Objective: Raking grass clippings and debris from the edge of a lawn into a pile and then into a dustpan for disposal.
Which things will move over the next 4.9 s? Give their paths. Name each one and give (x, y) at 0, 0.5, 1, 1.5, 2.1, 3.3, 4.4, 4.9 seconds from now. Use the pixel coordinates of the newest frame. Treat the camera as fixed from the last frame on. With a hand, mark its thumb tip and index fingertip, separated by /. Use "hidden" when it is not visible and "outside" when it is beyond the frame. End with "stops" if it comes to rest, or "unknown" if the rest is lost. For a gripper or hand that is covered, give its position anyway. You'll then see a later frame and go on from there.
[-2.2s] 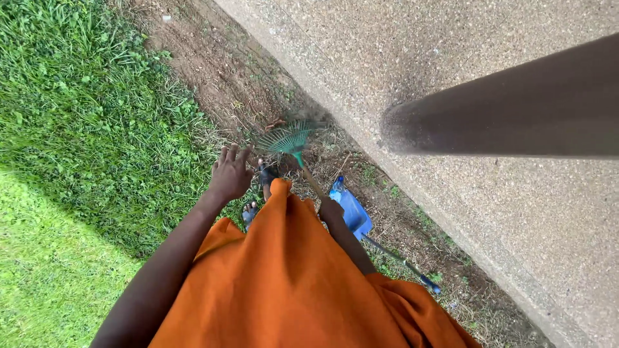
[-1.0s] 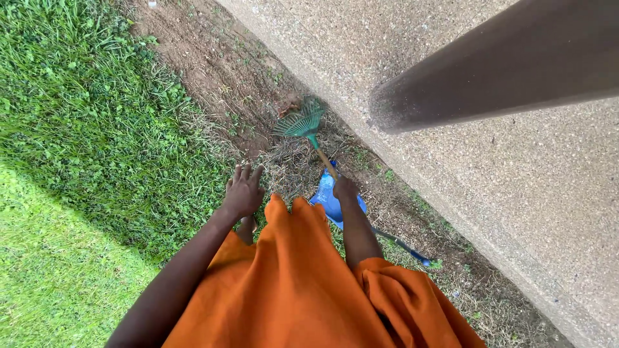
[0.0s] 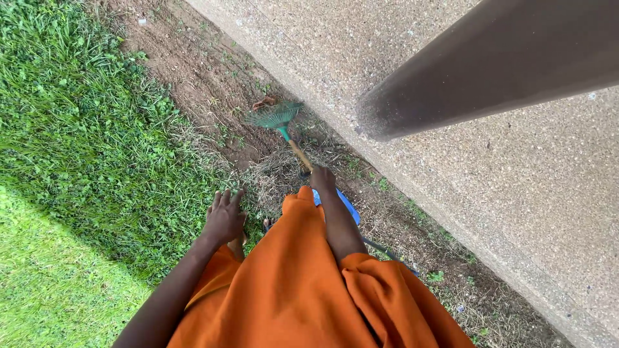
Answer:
green fan rake with wooden handle: (285, 134) (325, 171) (326, 191) (330, 177) (323, 196) (314, 211) (283, 229) (315, 211)
dry brown leaf: (263, 102) (304, 130) (317, 151) (330, 140) (317, 164) (304, 181) (242, 240) (275, 220)
pile of dry grass clippings: (278, 174) (282, 177) (286, 190) (284, 191) (267, 207) (247, 251) (264, 238) (269, 237)
left hand: (246, 215)/(241, 189) (259, 211)/(257, 187) (272, 211)/(273, 185) (259, 216)/(255, 190) (233, 219)/(222, 195) (209, 298)/(192, 276) (281, 314)/(262, 297) (284, 306)/(264, 292)
right hand: (315, 175)/(317, 175) (343, 225)/(346, 227) (343, 245)/(344, 254) (336, 218)/(338, 225) (342, 233)/(346, 238) (339, 252)/(341, 256) (334, 233)/(331, 227) (366, 211)/(366, 207)

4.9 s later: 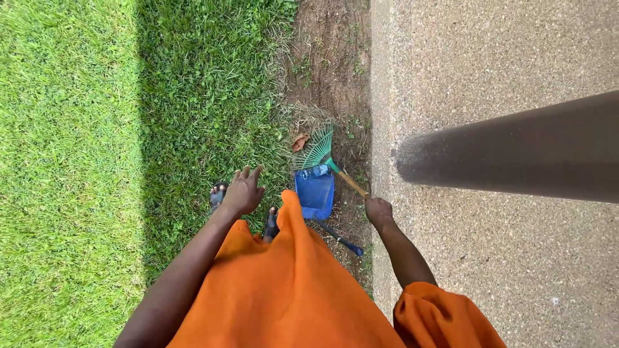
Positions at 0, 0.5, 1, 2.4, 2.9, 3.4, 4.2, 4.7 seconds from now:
green fan rake with wooden handle: (333, 165) (317, 127) (326, 164) (393, 219) (401, 226) (390, 224) (395, 225) (378, 224)
dry brown leaf: (300, 142) (291, 96) (307, 130) (368, 127) (386, 124) (374, 115) (392, 113) (387, 110)
pile of dry grass clippings: (308, 130) (305, 145) (309, 152) (351, 195) stops
left hand: (263, 187)/(259, 164) (260, 191)/(259, 167) (251, 195)/(249, 171) (347, 159)/(361, 145) (364, 147)/(370, 126) (353, 112)/(357, 101) (379, 106)/(369, 102) (379, 104)/(389, 89)
right hand: (368, 198)/(369, 199) (347, 175)/(347, 170) (347, 202)/(347, 202) outside outside outside outside outside

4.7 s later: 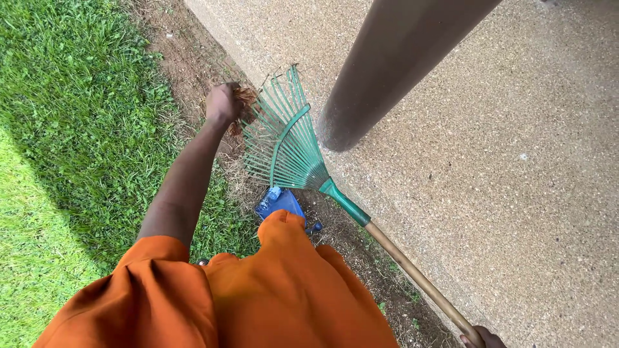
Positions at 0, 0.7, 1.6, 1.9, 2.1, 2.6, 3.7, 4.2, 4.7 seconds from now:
green fan rake with wooden handle: (336, 194) (345, 192) (327, 194) (332, 188) (335, 193) (330, 168) (319, 170) (312, 183) (322, 196)
dry brown leaf: (244, 102) (254, 86) (237, 85) (238, 75) (194, 23) (247, 138) (246, 182) stops
left hand: (239, 102)/(238, 88) (249, 81)/(251, 80) (231, 75)/(232, 76) (197, 58)/(209, 57) (153, 25)/(162, 26) (231, 136)/(236, 137) (200, 197)/(201, 201) (197, 222)/(197, 217) (244, 248)/(239, 240)
right hand: (458, 332)/(465, 325) (455, 340)/(460, 334) (449, 325)/(453, 321) (447, 328)/(451, 322) (444, 328)/(450, 324) (383, 276)/(390, 274) (359, 232)/(359, 237) (360, 234)/(362, 239) (388, 252)/(391, 256)

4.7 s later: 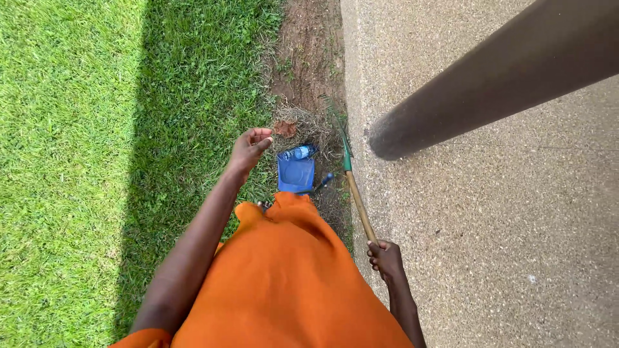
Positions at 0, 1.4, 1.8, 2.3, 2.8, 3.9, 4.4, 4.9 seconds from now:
green fan rake with wooden handle: (347, 161) (328, 106) (312, 119) (316, 165) (328, 155) (305, 174) (314, 175) (328, 167)
dry brown leaf: (284, 129) (284, 129) (284, 129) (297, 163) (311, 170) stops
pile of dry grass clippings: (300, 128) (300, 128) (300, 121) (302, 145) (311, 148) (297, 152) (302, 150) (308, 151)
left hand: (271, 139)/(270, 133) (323, 197)/(325, 190) (311, 186)/(313, 182) (307, 179)/(309, 176) (308, 188)/(307, 174) (310, 184)/(309, 184) (306, 183)/(305, 182) (304, 185)/(305, 183)
right hand: (368, 242)/(368, 247) (358, 141)/(361, 144) (338, 143)/(336, 142) (346, 193)/(347, 196) (367, 199)/(363, 191) (330, 218)/(330, 215) (346, 215)/(344, 210) (359, 202)/(356, 202)

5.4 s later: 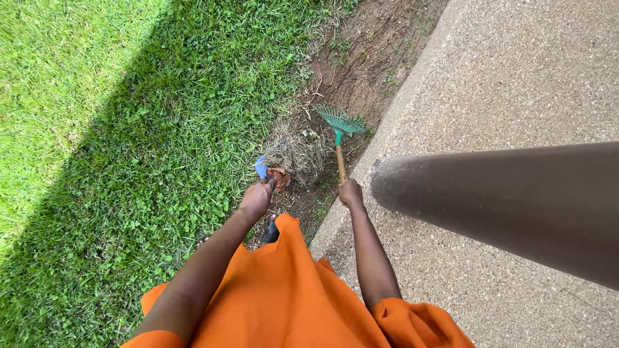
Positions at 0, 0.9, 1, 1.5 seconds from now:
green fan rake with wooden handle: (339, 138) (332, 183) (342, 180) (352, 193)
blue long-handled dustpan: (267, 168) (271, 168) (273, 168) (275, 178)
pile of dry grass clippings: (296, 155) (301, 158) (308, 160) (308, 166)
left hand: (268, 188)/(272, 186) (269, 192)/(277, 183) (270, 196)/(277, 183) (267, 205)/(266, 184)
right hand: (341, 186)/(341, 185) (334, 250)/(336, 240) (346, 248)/(346, 239) (364, 242)/(361, 243)

